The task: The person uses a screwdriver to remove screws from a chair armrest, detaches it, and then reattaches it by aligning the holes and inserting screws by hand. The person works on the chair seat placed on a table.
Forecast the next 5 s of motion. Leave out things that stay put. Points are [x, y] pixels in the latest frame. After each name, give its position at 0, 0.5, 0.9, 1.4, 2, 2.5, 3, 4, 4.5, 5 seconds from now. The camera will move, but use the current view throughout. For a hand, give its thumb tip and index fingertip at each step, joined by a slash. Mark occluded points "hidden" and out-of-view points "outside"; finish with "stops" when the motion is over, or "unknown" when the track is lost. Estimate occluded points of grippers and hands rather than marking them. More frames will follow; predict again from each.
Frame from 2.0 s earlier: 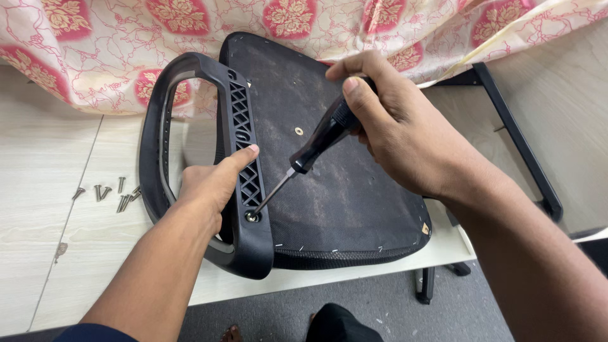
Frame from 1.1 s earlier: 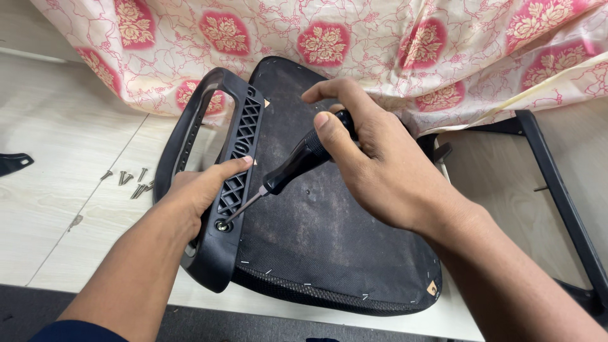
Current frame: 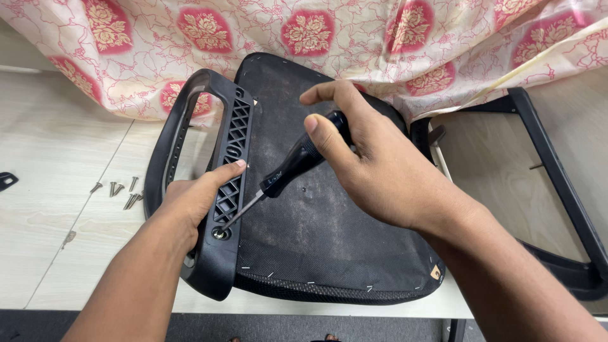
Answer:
black-handled screwdriver: [285, 174] [284, 176] [280, 177] [285, 161] [282, 157] [271, 160] [280, 168] [279, 161] [281, 164] [280, 166]
black loop armrest: [205, 171] [203, 169] [203, 166] [211, 164] [215, 159] [214, 175] [215, 175] [214, 160] [215, 162] [215, 165]
silver screw: [220, 233] [218, 233] [218, 235] [226, 236] [231, 234] [231, 241] stops
left hand: [242, 166]/[228, 193] [241, 164]/[230, 185] [241, 161]/[231, 181] [247, 160]/[234, 179] [249, 155]/[241, 175] [207, 130]/[245, 167] [236, 139]/[247, 165] [248, 152]/[238, 175] stops
right hand: [309, 121]/[309, 107] [303, 128]/[299, 123] [299, 138]/[301, 119] [307, 114]/[305, 95] [273, 124]/[290, 59] [272, 141]/[302, 39] [307, 127]/[305, 58] [296, 125]/[310, 47] [301, 122]/[311, 65] [281, 145]/[308, 67]

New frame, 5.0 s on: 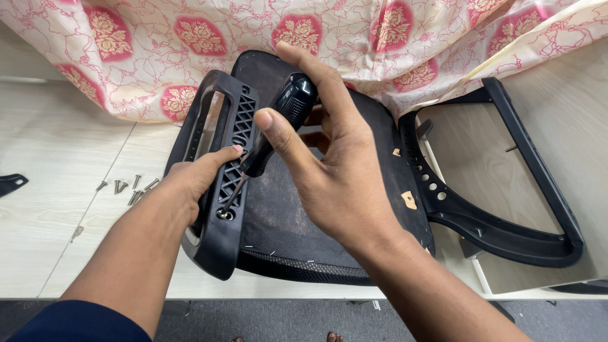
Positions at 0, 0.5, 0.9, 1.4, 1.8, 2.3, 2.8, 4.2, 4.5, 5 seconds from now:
black-handled screwdriver: [265, 145] [265, 137] [271, 134] [268, 137] [265, 137] [266, 131] [257, 132] [250, 135] [257, 137] [308, 112]
black loop armrest: [214, 160] [211, 157] [211, 159] [210, 158] [209, 159] [208, 159] [206, 161] [207, 162] [206, 162] [203, 165]
left hand: [242, 149]/[236, 171] [234, 145]/[238, 165] [236, 148]/[239, 165] [233, 149]/[235, 169] [235, 147]/[235, 170] [233, 149]/[233, 171] [233, 150]/[233, 173] stops
right hand: [264, 125]/[285, 53] [273, 111]/[298, 27] [284, 89]/[291, 23] [284, 89]/[284, 47] [269, 102]/[276, 50] [278, 92]/[300, 22] [262, 96]/[280, 31] [242, 105]/[258, 51] [268, 101]/[282, 40] [334, 54]/[349, 10]

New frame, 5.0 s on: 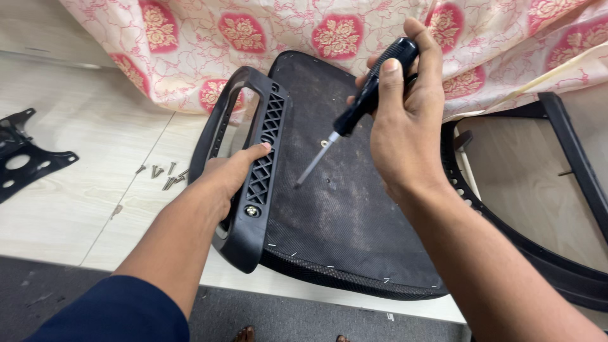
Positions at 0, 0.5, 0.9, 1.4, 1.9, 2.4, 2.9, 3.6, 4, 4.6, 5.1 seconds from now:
black-handled screwdriver: [353, 114] [299, 188] [282, 219] [274, 214] [272, 210] [271, 204] [268, 209] [268, 208] [268, 211] [274, 214] [274, 211]
left hand: [268, 148]/[263, 169] [270, 152]/[260, 174] [270, 153]/[263, 173] [272, 153]/[258, 175] [271, 153]/[259, 174] [270, 152]/[258, 173] [271, 151]/[261, 171] [265, 148]/[257, 167] [269, 149]/[248, 171] [272, 150]/[250, 171] [269, 151]/[256, 172]
right hand: [389, 57]/[408, 12] [261, 198]/[261, 189] [252, 229]/[258, 217] [254, 215]/[262, 214] [246, 216]/[261, 216] [259, 217]/[262, 214] [255, 219]/[258, 212] [249, 220]/[261, 203] [253, 218]/[253, 208] [257, 221]/[265, 215] [251, 216]/[266, 217]

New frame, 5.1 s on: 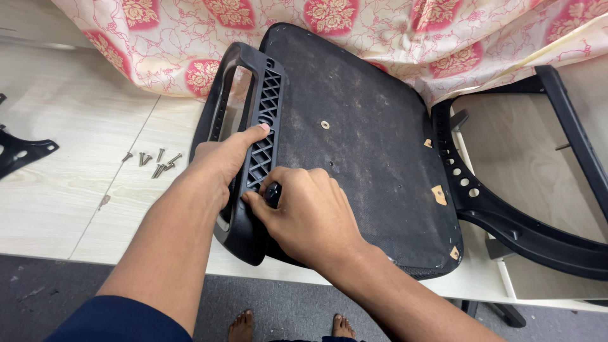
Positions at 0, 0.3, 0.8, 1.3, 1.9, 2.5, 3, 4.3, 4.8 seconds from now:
black-handled screwdriver: [274, 194] [272, 195] [270, 198] [274, 194] [273, 195] [273, 194] [268, 200] [270, 199] [265, 203]
left hand: [265, 130]/[252, 153] [262, 131]/[251, 155] [263, 134]/[251, 156] [263, 134]/[249, 156] [264, 135]/[250, 157] [266, 136]/[250, 160] [266, 135]/[250, 160] [258, 132]/[244, 160] [251, 129]/[241, 158]
right hand: [250, 199]/[265, 200] [249, 205]/[258, 196] [249, 205]/[255, 198] [249, 200]/[264, 200] [249, 204]/[271, 212] [246, 199]/[270, 204] [256, 210]/[260, 206] [257, 218]/[266, 208] [257, 215]/[263, 210]

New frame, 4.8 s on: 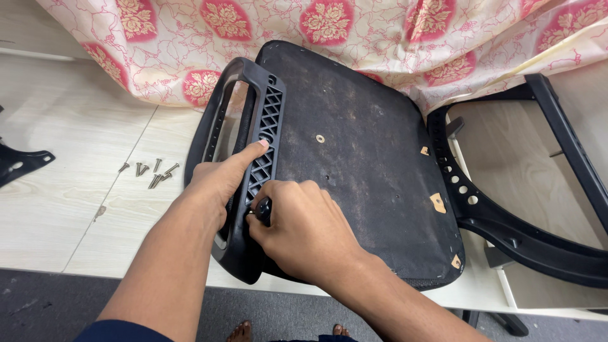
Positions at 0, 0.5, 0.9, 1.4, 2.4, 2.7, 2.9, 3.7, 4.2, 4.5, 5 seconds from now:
black-handled screwdriver: [264, 211] [267, 217] [265, 216] [269, 214] [288, 179] [286, 176] [286, 171] [318, 224] [308, 226] [279, 225] [232, 234]
black loop armrest: [236, 157] [239, 159] [239, 159] [238, 161] [225, 171] [219, 175] [216, 181] [213, 174] stops
silver screw: [251, 214] [249, 216] [249, 215] [251, 215] hidden hidden hidden [260, 181] [246, 176] [201, 175] [97, 183]
left hand: [252, 137]/[242, 164] [245, 136]/[240, 164] [242, 134]/[238, 163] [237, 131]/[237, 162] [231, 141]/[237, 173] [234, 158]/[231, 184] [233, 167]/[226, 193] [251, 168]/[255, 163] [255, 176]/[261, 167] [205, 171]/[217, 181] [108, 181]/[124, 182]
right hand: [256, 223]/[262, 218] [250, 231]/[256, 214] [248, 226]/[260, 220] [249, 226]/[260, 217] [269, 183]/[277, 192] [270, 179]/[278, 187] [269, 177]/[277, 185] [263, 171]/[272, 191] [258, 167]/[261, 192] [227, 161]/[229, 189] [174, 171]/[183, 198]

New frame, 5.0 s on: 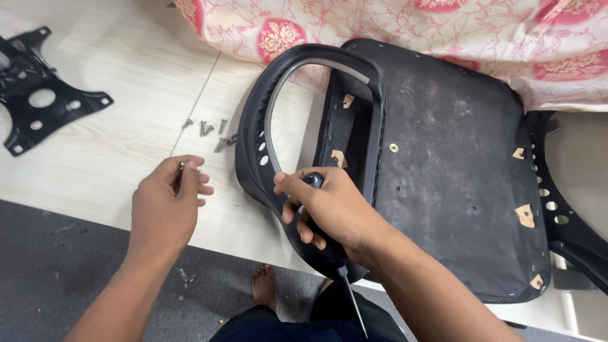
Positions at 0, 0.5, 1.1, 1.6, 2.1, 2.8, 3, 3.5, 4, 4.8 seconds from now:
black-handled screwdriver: [335, 255] [305, 248] [298, 245] [336, 231] [361, 187] [368, 250] [347, 238] [285, 228] [268, 207] [272, 191]
black loop armrest: [309, 160] [309, 160] [309, 160] [309, 160] [288, 172] [282, 161] [256, 151] [190, 150] [183, 140] [173, 128]
silver screw: [181, 167] hidden hidden hidden [197, 145] stops
left hand: [193, 166]/[204, 166] [192, 161]/[191, 179] [202, 147]/[191, 164] [204, 132]/[199, 159] [243, 169]/[230, 206] [253, 154]/[248, 183] [216, 127]/[197, 161] [126, 145]/[124, 175] [122, 138]/[118, 170] [172, 123]/[120, 95]
right hand: [279, 176]/[278, 202] [255, 175]/[255, 197] [255, 173]/[255, 193] [292, 153]/[309, 164] [330, 189]/[370, 186] [340, 196]/[345, 218] [316, 174]/[324, 209] [252, 176]/[264, 199] [237, 163]/[251, 188] [265, 154]/[281, 137]

